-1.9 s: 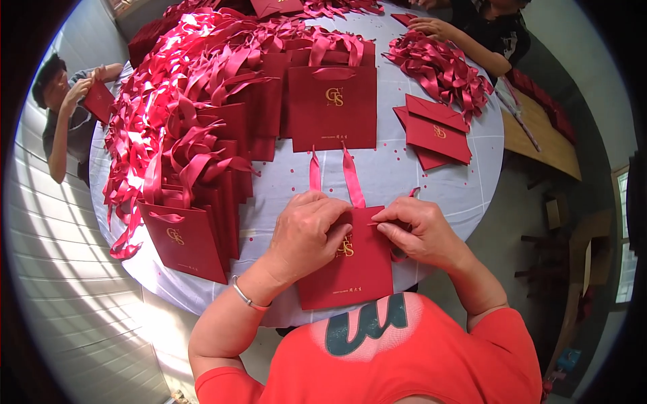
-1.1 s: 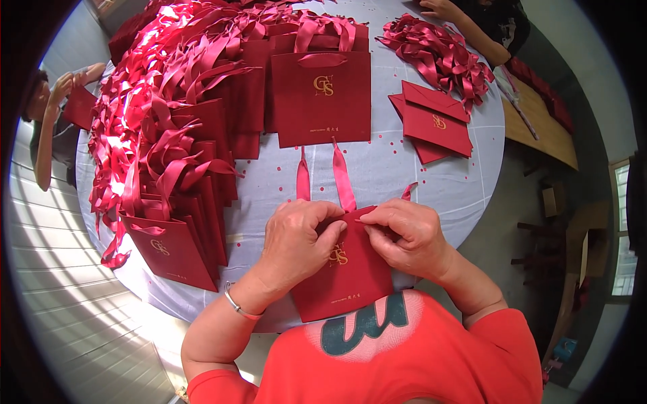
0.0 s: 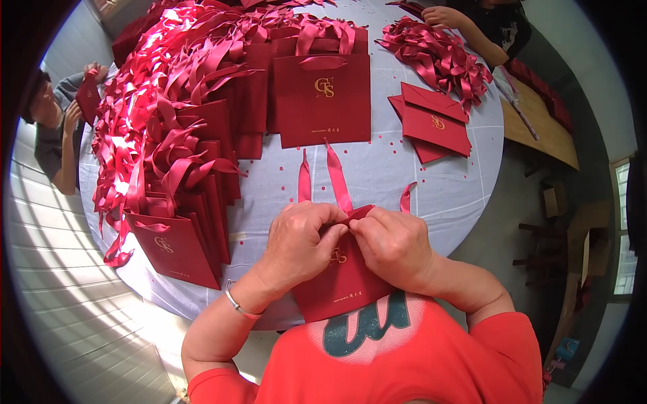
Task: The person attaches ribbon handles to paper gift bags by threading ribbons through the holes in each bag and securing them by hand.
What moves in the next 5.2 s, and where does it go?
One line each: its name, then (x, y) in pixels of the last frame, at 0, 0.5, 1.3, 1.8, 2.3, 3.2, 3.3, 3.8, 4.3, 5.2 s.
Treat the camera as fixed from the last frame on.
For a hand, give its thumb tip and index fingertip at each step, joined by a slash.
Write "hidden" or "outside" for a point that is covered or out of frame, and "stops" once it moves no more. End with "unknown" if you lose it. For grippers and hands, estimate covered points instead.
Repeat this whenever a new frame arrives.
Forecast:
pink satin ribbon: (405, 206) (388, 237) (378, 235) (378, 236) (381, 239) (401, 251) (400, 256) (396, 222) (393, 251) (389, 242)
right hand: (358, 232)/(364, 231) (358, 207)/(354, 203) (336, 147)/(338, 139) (333, 143)/(338, 134) (382, 189)/(379, 176) (438, 261)/(442, 264) (445, 275)/(444, 276) (465, 206)/(461, 204) (456, 235)/(450, 232) (443, 219)/(435, 218)

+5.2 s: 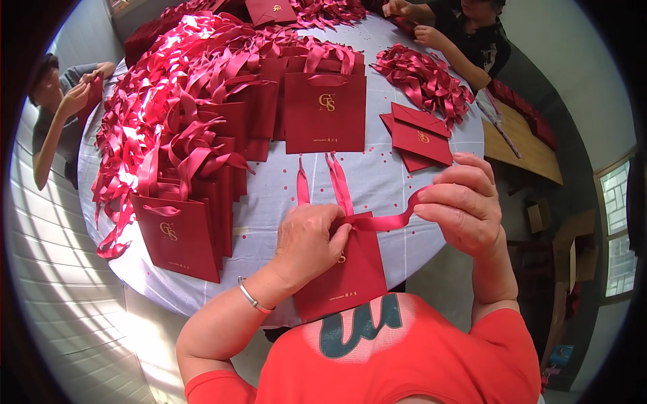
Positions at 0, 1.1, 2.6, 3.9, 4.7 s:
pink satin ribbon: (386, 223) (368, 230) (353, 232) (342, 222) (325, 228)
left hand: (343, 227)/(335, 219) (355, 219)/(366, 220) (293, 230)/(296, 224) (302, 234)/(309, 231) (309, 232)/(312, 232)
right hand: (430, 209)/(423, 205) (350, 205)/(336, 204) (346, 251)/(343, 240) (339, 243)/(336, 233) (328, 242)/(327, 239)

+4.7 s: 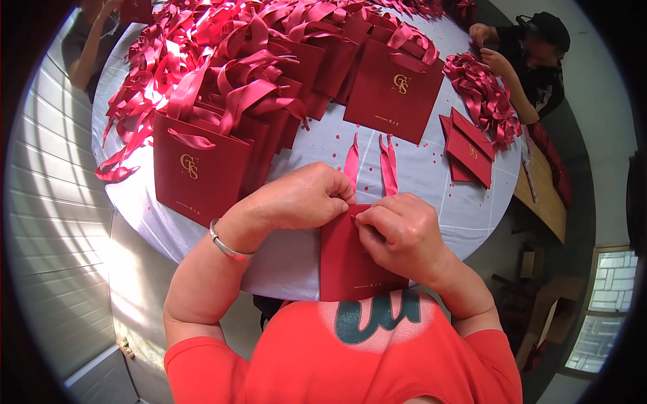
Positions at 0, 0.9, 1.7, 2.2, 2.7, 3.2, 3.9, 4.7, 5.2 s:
red paper gift bag with gold logo: (364, 252) (364, 254) (364, 255) (363, 252) (355, 250) (378, 203) (389, 101) stops
pink satin ribbon: (369, 211) (399, 246) (383, 262) (364, 218) (366, 216) (400, 170) (398, 69) stops
left hand: (345, 209)/(347, 209) (342, 228)/(344, 209) (341, 225)/(347, 221) (341, 223)/(345, 215) (338, 204)/(319, 187) (351, 173)/(336, 152) (344, 183)/(334, 152) (343, 190)/(344, 166) (405, 223)/(420, 215)
right hand: (364, 225)/(366, 222) (357, 201)/(354, 192) (346, 215)/(338, 193) (363, 129)/(361, 120) (414, 173)/(417, 172) (417, 183)/(419, 165) (450, 111)/(457, 101) (474, 144)/(482, 146) (479, 155)/(485, 169)

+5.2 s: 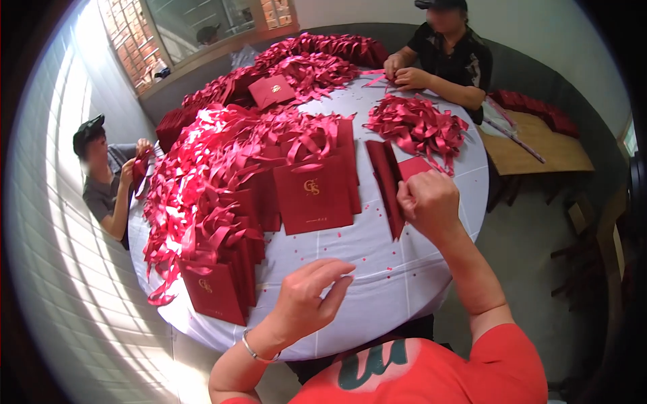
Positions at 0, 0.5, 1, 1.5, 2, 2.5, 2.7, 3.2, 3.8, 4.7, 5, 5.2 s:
folded red paper gift bag: (387, 187) (348, 220) (335, 244) (344, 272) (344, 272) (338, 275) (329, 286) (346, 303) stops
pink satin ribbon: hidden hidden hidden hidden (425, 139) (389, 173) (400, 157) (379, 237) (392, 243) (381, 240) (411, 254) (375, 235)
left hand: (345, 276)/(349, 266) (331, 248)/(330, 237) (314, 255)/(307, 262) (310, 267)/(302, 271) (310, 263)/(309, 263) (309, 262)/(321, 254) (303, 266)/(314, 258) (338, 280)/(338, 274) (343, 281)/(347, 276) stops
right hand: (405, 185)/(415, 193) (372, 215)/(379, 219) (358, 245)/(370, 251) (416, 159)/(418, 158) (419, 148)/(423, 146) (418, 194)/(408, 181) (444, 146)/(433, 131) (368, 264)/(366, 259) (367, 274)/(363, 267) (360, 272)/(359, 271) (362, 277)/(360, 274) (357, 275)/(356, 272)

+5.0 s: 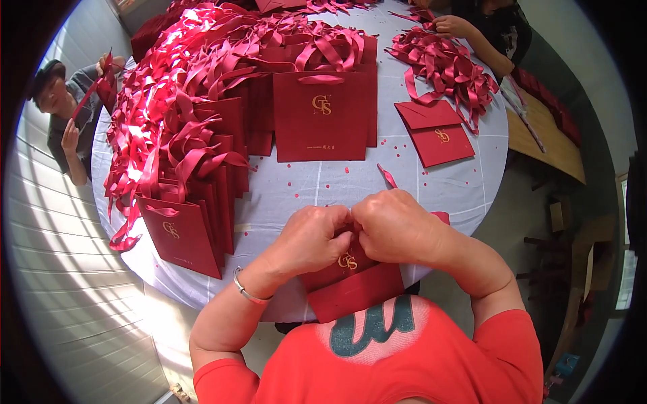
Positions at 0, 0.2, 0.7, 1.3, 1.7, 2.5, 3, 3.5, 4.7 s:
folded red paper gift bag: (350, 269) (348, 266) (352, 273) (354, 274) (353, 277) (353, 276) (353, 276) (354, 275) (369, 270)
pink satin ribbon: (430, 213) (392, 181) (385, 205) (390, 234) (392, 238) (390, 252) (407, 245) (410, 233) (375, 216)
left hand: (347, 235)/(350, 224) (346, 231)/(348, 223) (366, 239)/(361, 228) (361, 244)/(357, 233) (362, 244)/(355, 234) (360, 238)/(358, 228) (362, 239)/(360, 229) (362, 237)/(358, 228) (328, 232)/(336, 226)
right hand: (368, 228)/(365, 224) (363, 226)/(361, 221) (375, 232)/(371, 217) (355, 206)/(350, 194) (365, 165)/(366, 154) (417, 265)/(407, 263) (433, 285)/(428, 262) (486, 205)/(468, 193) (384, 225)/(381, 220)

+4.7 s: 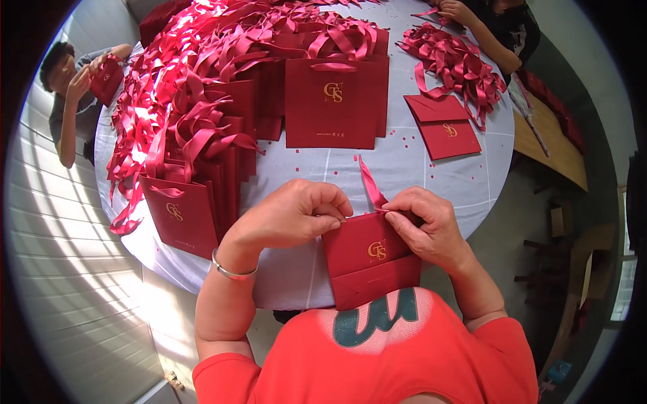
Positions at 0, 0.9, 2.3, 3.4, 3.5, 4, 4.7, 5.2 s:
folded red paper gift bag: (373, 259) (373, 253) (372, 258) (388, 260) (388, 260) (387, 262) (326, 268) (327, 262)
pink satin ribbon: (382, 205) (381, 203) (378, 201) (410, 260) (410, 261) (379, 239) (345, 241) (344, 243)
left hand: (334, 219)/(342, 214) (343, 222)/(348, 224) (340, 220)/(345, 220) (359, 245)/(358, 233) (358, 244)/(359, 233) (357, 241)/(358, 235) (325, 209)/(335, 204) (335, 247)/(314, 201)
right hand: (390, 215)/(388, 209) (365, 235)/(366, 228) (355, 231)/(358, 221) (362, 236)/(345, 223) (362, 236)/(345, 222) (360, 159)/(364, 147) (387, 257)/(387, 245) (396, 200)/(393, 191)

